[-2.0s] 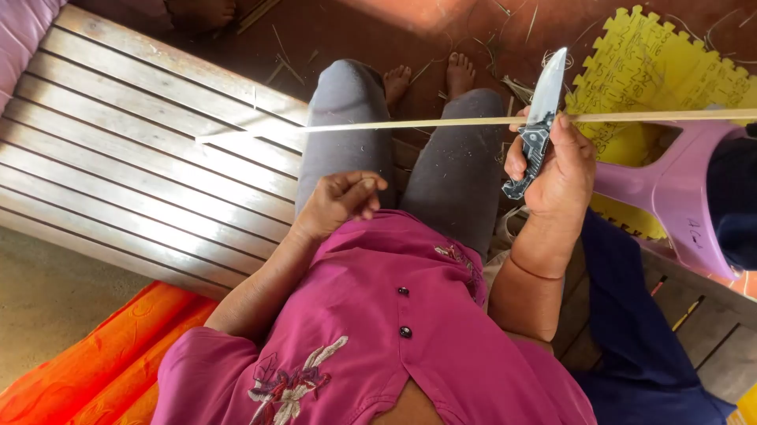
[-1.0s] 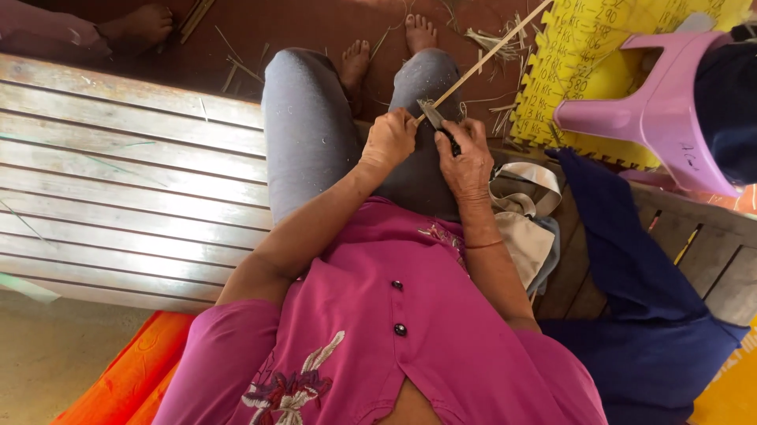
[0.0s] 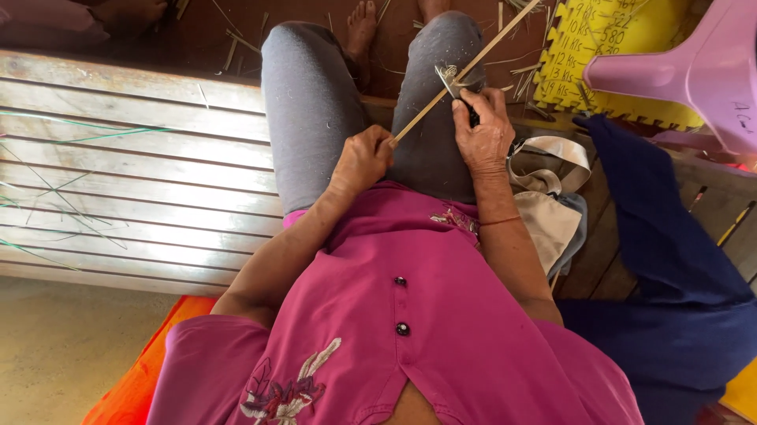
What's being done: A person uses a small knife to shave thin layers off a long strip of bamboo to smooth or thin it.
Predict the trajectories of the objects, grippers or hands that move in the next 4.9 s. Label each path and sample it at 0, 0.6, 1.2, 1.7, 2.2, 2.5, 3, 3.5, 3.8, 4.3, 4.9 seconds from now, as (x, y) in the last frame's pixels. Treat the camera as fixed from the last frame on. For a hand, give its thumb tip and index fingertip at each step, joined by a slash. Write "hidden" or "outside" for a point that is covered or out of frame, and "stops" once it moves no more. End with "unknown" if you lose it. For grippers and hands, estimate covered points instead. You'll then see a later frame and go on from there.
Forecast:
small knife with black handle: (457, 92) (457, 95) (459, 87) (458, 92) (465, 92) (491, 87) (458, 96) (461, 88) (457, 90) (476, 84) (455, 94)
long thin bamboo strip: (396, 138) (343, 196) (355, 181) (318, 220) (270, 244) (341, 154) (360, 174) (344, 191) (312, 217) (300, 199) (349, 181)
left hand: (392, 140)/(392, 144) (336, 206)/(339, 206) (425, 113)/(426, 120) (381, 159)/(379, 169) (309, 209)/(310, 217) (383, 114)/(386, 118) (436, 98)/(440, 96) (388, 145)/(394, 142) (352, 179)/(358, 173) (328, 161)/(335, 158) (427, 102)/(430, 102)
right hand: (456, 102)/(461, 91) (458, 104)/(462, 93) (461, 99)/(464, 88) (460, 101)/(463, 92) (467, 98)/(470, 90) (491, 99)/(497, 87) (460, 104)/(463, 92) (462, 98)/(465, 88) (459, 99)/(463, 90) (479, 92)/(482, 84) (458, 103)/(461, 90)

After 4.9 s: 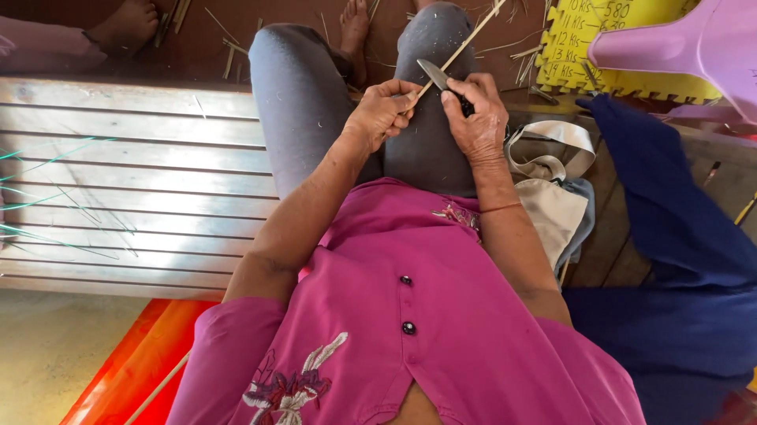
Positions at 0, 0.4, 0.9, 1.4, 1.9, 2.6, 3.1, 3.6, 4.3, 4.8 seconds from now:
small knife with black handle: (444, 85) (446, 80) (447, 75) (461, 72) (444, 88) (449, 79) (451, 75) (468, 69) (444, 81) (448, 80)
long thin bamboo strip: (344, 181) (343, 184) (314, 215) (300, 207) (344, 179) (339, 199) (322, 219) (308, 208) (347, 177) (329, 204)
left hand: (417, 95)/(420, 95) (392, 127)/(395, 124) (348, 176)/(353, 170) (331, 170)/(341, 160) (425, 89)/(437, 79) (386, 139)/(397, 125) (359, 173)/(370, 159) (335, 167)/(349, 162) (403, 107)/(407, 104) (362, 161)/(367, 157)
right hand: (448, 93)/(449, 80) (450, 89)/(452, 77) (450, 84)/(453, 74) (465, 78)/(468, 70) (448, 95)/(449, 84) (451, 87)/(453, 76) (454, 82)/(456, 74) (470, 78)/(472, 69) (445, 90)/(448, 80) (448, 88)/(452, 79)

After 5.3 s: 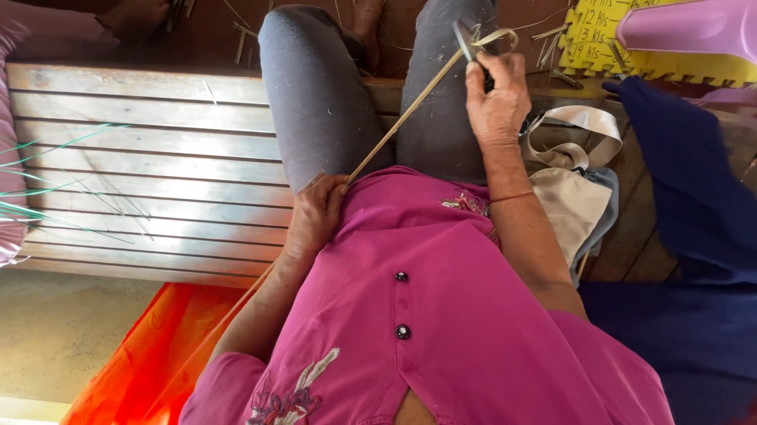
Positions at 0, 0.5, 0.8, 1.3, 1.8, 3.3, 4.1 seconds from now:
small knife with black handle: (472, 56) (506, 53) (472, 69) (478, 57) (488, 56) (477, 59) (467, 62)
long thin bamboo strip: (312, 222) (340, 162) (365, 162) (354, 175) (276, 213) (302, 206) (354, 162)
left hand: (343, 184)/(348, 179) (387, 100)/(399, 91) (440, 73)/(448, 64) (400, 126)/(406, 118) (305, 174)/(312, 170) (342, 165)/(355, 152) (439, 76)/(433, 76)
right hand: (474, 64)/(479, 55) (508, 63)/(516, 48) (472, 77)/(477, 65) (479, 65)/(484, 54) (489, 64)/(494, 54) (477, 66)/(482, 57) (469, 69)/(474, 56)

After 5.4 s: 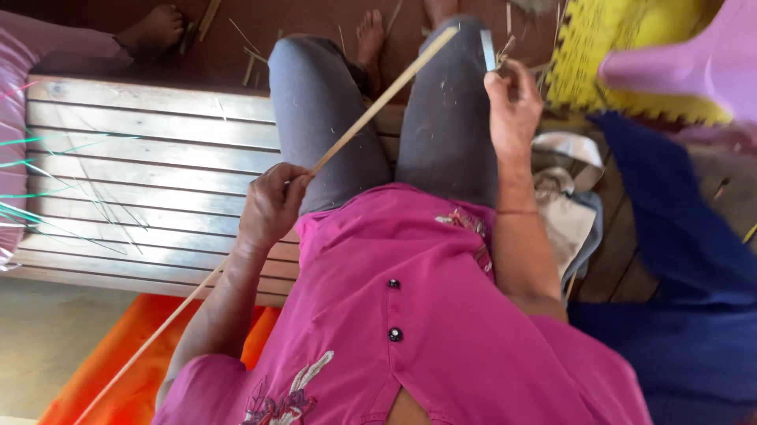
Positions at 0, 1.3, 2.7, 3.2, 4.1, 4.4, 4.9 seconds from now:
small knife with black handle: (492, 67) outside (457, 82) stops
long thin bamboo strip: (278, 205) (405, 127) (379, 159) (347, 199) (312, 233) (421, 113) (384, 157)
left hand: (306, 176)/(306, 181) (310, 190)/(320, 195) (398, 135)/(398, 137) (367, 175)/(369, 177) (323, 224)/(331, 222) (441, 95)/(439, 105) (419, 123)/(414, 131)
right hand: (492, 75)/(503, 63) outside (455, 90)/(463, 83) (455, 90)/(464, 86) (461, 91)/(468, 83) stops

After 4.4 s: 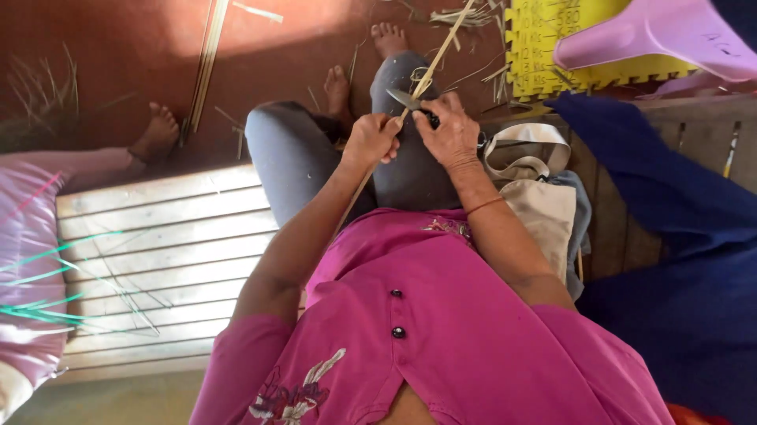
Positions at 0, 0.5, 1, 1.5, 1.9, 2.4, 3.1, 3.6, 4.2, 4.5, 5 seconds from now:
small knife with black handle: (414, 106) (416, 106) (419, 98) (426, 90) (413, 108) (414, 105) (423, 95) (444, 86) (414, 113) stops
long thin bamboo strip: (387, 142) (363, 188) (285, 288) (368, 171) (375, 164) (344, 206) (280, 275) (332, 185) (351, 188) (339, 212) (315, 258)
left hand: (399, 122)/(401, 131) (386, 151)/(384, 159) (305, 265)/(317, 265) (395, 132)/(390, 145) (403, 118)/(397, 120) (372, 168)/(369, 169) (280, 277)/(286, 273) (341, 169)/(343, 153) (372, 153)/(380, 140) (353, 186)/(363, 171) (326, 236)/(336, 222)
right hand: (414, 115)/(422, 105) (414, 113)/(423, 106) (423, 106)/(428, 102) (429, 96)/(434, 90) (411, 114)/(419, 106) (413, 112)/(421, 104) (426, 103)/(430, 100) (447, 90)/(450, 81) (413, 118)/(420, 109) stops

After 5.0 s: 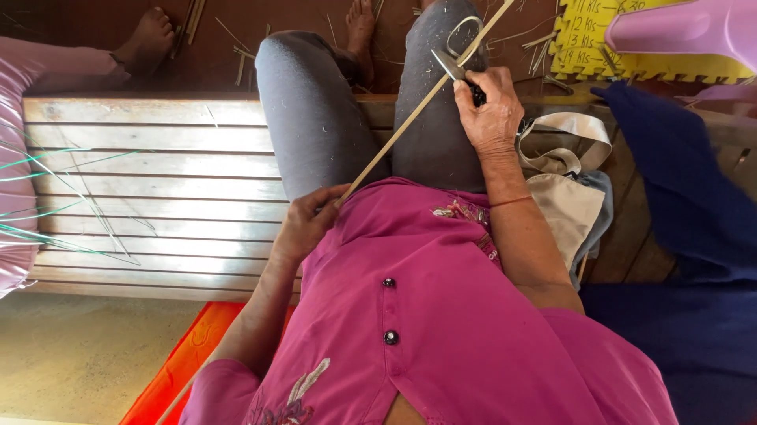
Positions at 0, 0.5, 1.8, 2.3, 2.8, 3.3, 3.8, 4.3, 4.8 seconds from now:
small knife with black handle: (458, 74) (469, 66) (458, 70) (459, 68) (486, 52) (447, 136) (588, 86) (662, 35) (644, 22)
long thin bamboo strip: (322, 224) (252, 250) (336, 194) (299, 231) (258, 234) (382, 130) (439, 131) (341, 119) (331, 149)
left hand: (337, 203)/(349, 188) (240, 266)/(250, 249) (354, 175)/(368, 160) (316, 212)/(331, 200) (254, 237)/(267, 223) (350, 161)/(353, 152) (326, 178)/(332, 173) (180, 173)/(193, 162) (121, 223)/(130, 212)
right hand: (460, 83)/(467, 76) (472, 73)/(478, 69) (459, 78)/(465, 69) (461, 76)/(468, 67) (489, 57)/(501, 45) (436, 154)/(440, 92) (620, 48)/(581, 55) outside outside

